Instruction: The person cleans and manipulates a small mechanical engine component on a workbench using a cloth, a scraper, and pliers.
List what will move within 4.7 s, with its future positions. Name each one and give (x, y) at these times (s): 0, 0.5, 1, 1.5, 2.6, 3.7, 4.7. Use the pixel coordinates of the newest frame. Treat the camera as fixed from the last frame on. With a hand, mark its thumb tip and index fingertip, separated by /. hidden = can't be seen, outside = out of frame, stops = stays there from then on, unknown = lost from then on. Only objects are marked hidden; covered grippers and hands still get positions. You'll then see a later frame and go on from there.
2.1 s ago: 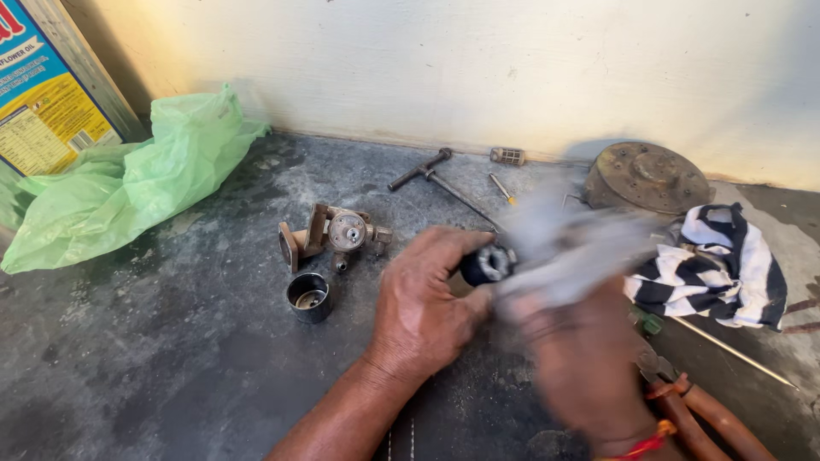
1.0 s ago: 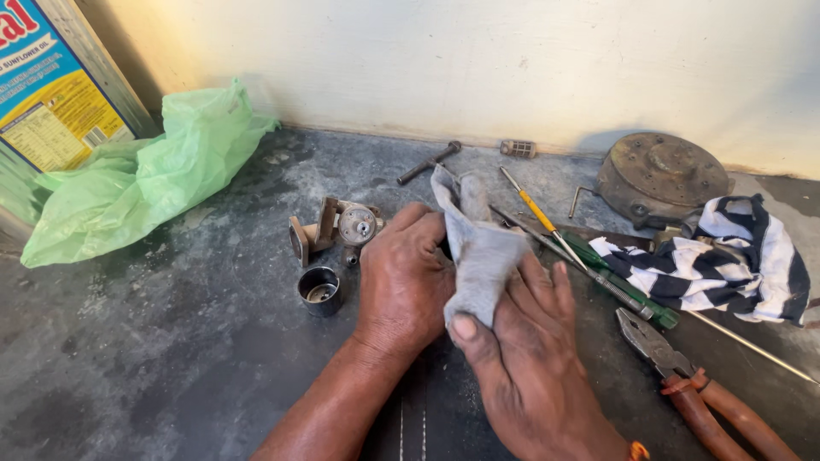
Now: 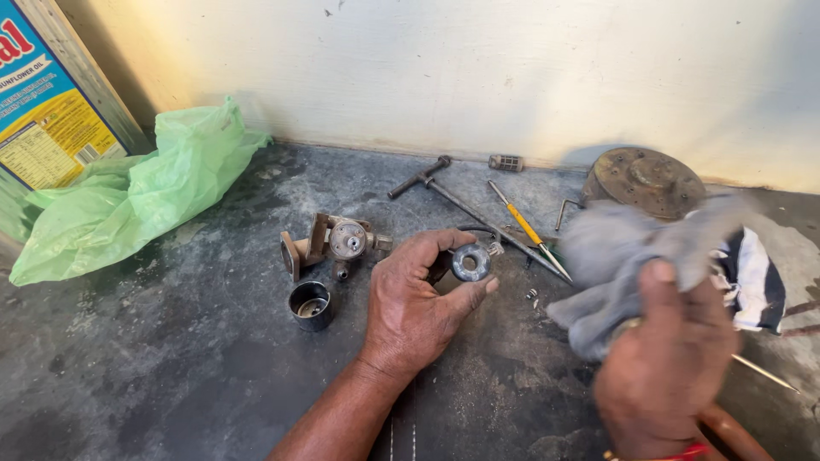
black cylindrical coil with wire: (470, 264) (497, 273) (526, 282) (444, 234) (439, 297) (451, 324) (464, 324)
grey cloth: (634, 262) (492, 261) (573, 273) (586, 265) (515, 259) stops
left hand: (494, 287)/(470, 247) (470, 262)/(486, 255) (522, 288)/(522, 280) (439, 216)/(438, 200) (411, 266)/(449, 268) (436, 289)/(451, 282) (443, 285)/(462, 306)
right hand: (660, 273)/(640, 266) (478, 312)/(488, 267) (590, 273)/(586, 262) (603, 268)/(608, 273) (477, 336)/(505, 266) (481, 332)/(485, 282) (476, 330)/(479, 314)

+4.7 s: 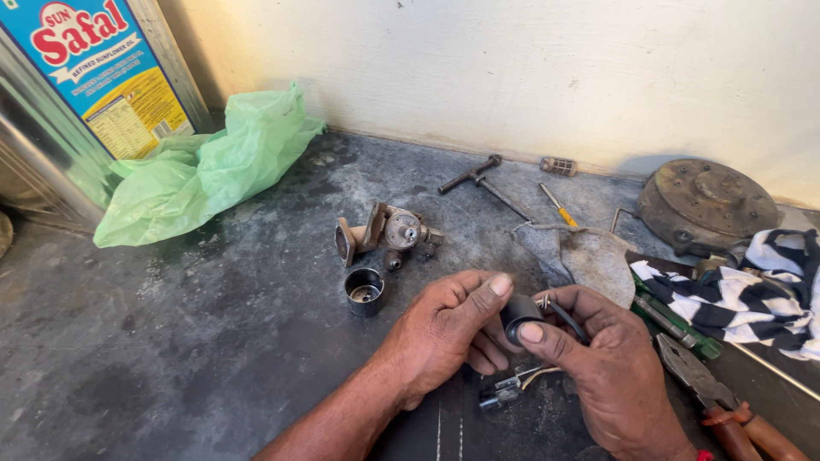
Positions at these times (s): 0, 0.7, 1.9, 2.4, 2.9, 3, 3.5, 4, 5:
black cylindrical coil with wire: (520, 318) (511, 294) (513, 302) (475, 269) (510, 296) (518, 303) (420, 218) (343, 190) (444, 284)
grey cloth: (583, 261) (583, 261) (583, 261) (589, 287) (542, 324) (547, 332) (669, 273) (673, 290) (673, 290)
hacksaw blade scraper: (450, 433) (450, 433) (450, 433) (450, 433) (450, 433) (450, 433) (450, 433) (509, 427) (549, 346)
left hand: (506, 276)/(517, 300) (522, 327)/(516, 273) (486, 270)/(512, 304) (446, 252)/(483, 274) (507, 284)/(533, 307) (519, 284)/(546, 302) (393, 211)/(407, 193) (303, 176)/(331, 153) (436, 277)/(455, 230)
right hand: (533, 325)/(534, 309) (536, 338)/(547, 278) (590, 311)/(571, 268) (603, 303)/(629, 286) (551, 324)/(575, 320) (559, 316)/(580, 311) (547, 327)/(564, 310) (501, 382)/(503, 368) (503, 386)/(526, 331)

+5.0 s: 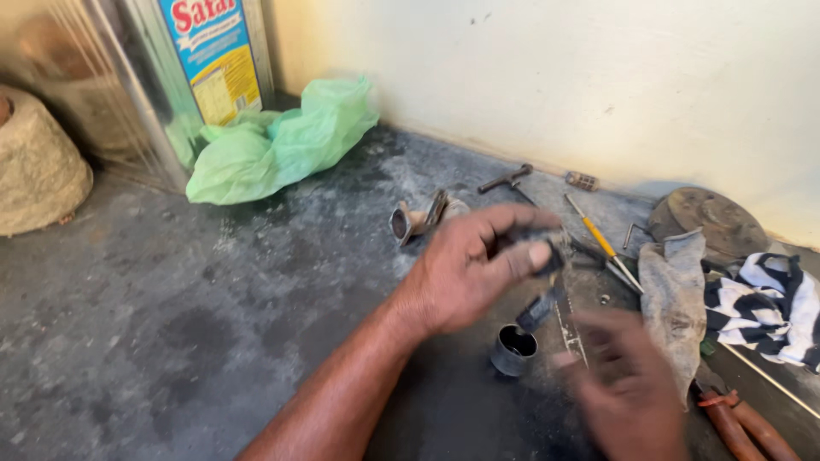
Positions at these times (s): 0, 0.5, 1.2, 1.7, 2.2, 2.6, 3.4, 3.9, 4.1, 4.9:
black cylindrical coil with wire: (548, 256) (578, 293) (556, 325) (553, 303) (554, 282) (547, 263) (549, 270) (569, 287) (570, 292) (564, 286)
metal cup housing: (514, 350) (514, 350) (514, 350) (514, 350) (514, 350) (514, 350) (585, 325) (582, 310) (578, 311) (577, 298)
left hand: (552, 248)/(555, 218) (602, 305)/(598, 275) (582, 329)/(564, 307) (570, 321)/(568, 286) (557, 293)/(584, 255) (547, 265)/(553, 248) (541, 256)/(548, 247) (559, 276)/(561, 260) (566, 288)/(565, 270) (568, 291)/(561, 278)
right hand: (560, 353)/(582, 312) (610, 314)/(606, 295) (593, 333)/(575, 298) (606, 337)/(575, 302) (595, 343)/(574, 331) (607, 312)/(606, 293) (611, 347)/(583, 287) (619, 306)/(597, 284) (614, 304)/(589, 287) (601, 304)/(583, 285)

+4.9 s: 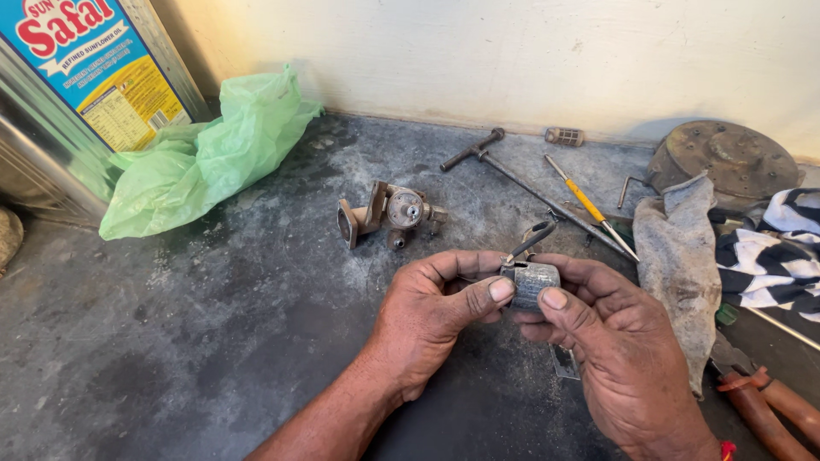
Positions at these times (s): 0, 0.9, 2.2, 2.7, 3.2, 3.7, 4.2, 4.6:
black cylindrical coil with wire: (509, 278) (512, 279) (507, 284) (520, 271) (526, 261) (508, 294) (520, 292) (524, 294)
metal cup housing: (534, 286) (536, 287) (527, 295) (533, 283) (538, 270) (511, 298) (521, 298) (525, 300)
left hand: (506, 288)/(506, 267) (512, 298)/(516, 263) (497, 286)/(504, 271) (523, 302)/(523, 256) (519, 299)/(491, 219) (512, 321)/(516, 253) (510, 304)/(519, 265) (512, 301)/(516, 269)
right hand: (556, 294)/(538, 269) (551, 300)/(539, 267) (543, 310)/(537, 272) (532, 311)/(543, 275) (535, 310)/(553, 263) (528, 308)/(515, 262) (524, 307)/(527, 253) (532, 302)/(528, 269)

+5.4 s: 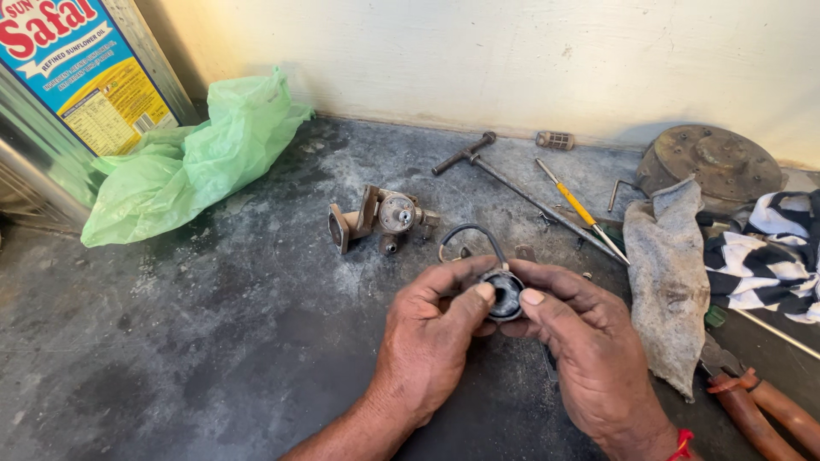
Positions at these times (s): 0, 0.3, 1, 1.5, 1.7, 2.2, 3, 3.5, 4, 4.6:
black cylindrical coil with wire: (502, 296) (505, 305) (499, 331) (494, 318) (495, 320) (479, 319) (463, 319) (489, 315) (483, 304) (487, 309)
grey cloth: (666, 282) (666, 282) (666, 282) (665, 272) (670, 258) (512, 274) (504, 281) (630, 271) (662, 279) (662, 279)
metal cup housing: (502, 300) (506, 309) (495, 335) (489, 322) (487, 324) (472, 324) (464, 326) (481, 318) (476, 308) (480, 313)
hacksaw blade scraper: (527, 256) (527, 256) (527, 256) (527, 256) (527, 256) (527, 256) (527, 256) (527, 256) (512, 295) (536, 300)
left hand: (484, 291)/(493, 270) (498, 302)/(494, 289) (513, 390)/(492, 306) (505, 358)/(483, 310) (501, 363)/(486, 300) (494, 357)/(471, 322) (496, 367)/(475, 333) (494, 354)/(485, 311) (490, 342)/(476, 291) (500, 355)/(482, 305)
right hand: (534, 293)/(509, 267) (525, 295)/(505, 277) (502, 316)/(503, 314) (647, 281)/(680, 273) (676, 247)/(706, 245) (495, 322)/(485, 293) (513, 359)/(485, 334) (626, 273)/(636, 264) (535, 334)/(566, 329) (562, 316)/(573, 317)

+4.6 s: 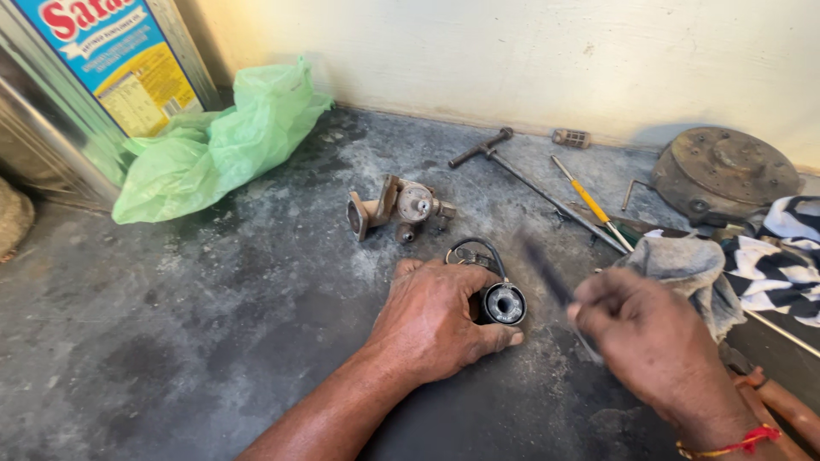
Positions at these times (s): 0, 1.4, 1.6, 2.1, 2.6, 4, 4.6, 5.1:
hacksaw blade scraper: (559, 292) (580, 242) (567, 250) (577, 246) (573, 248) (634, 302) (615, 317) (613, 302)
left hand: (518, 347)/(500, 300) (520, 352)/(501, 317) (521, 352)/(501, 310) (518, 351)/(496, 318) (519, 353)/(497, 311) (515, 352)/(496, 320) stops
right hand: (577, 315)/(588, 317) (555, 271)/(578, 248) (545, 274)/(567, 249) (552, 273)/(576, 249) (549, 273)/(570, 248) (566, 299)/(560, 284) (545, 318)/(544, 301) (554, 301)/(551, 290)

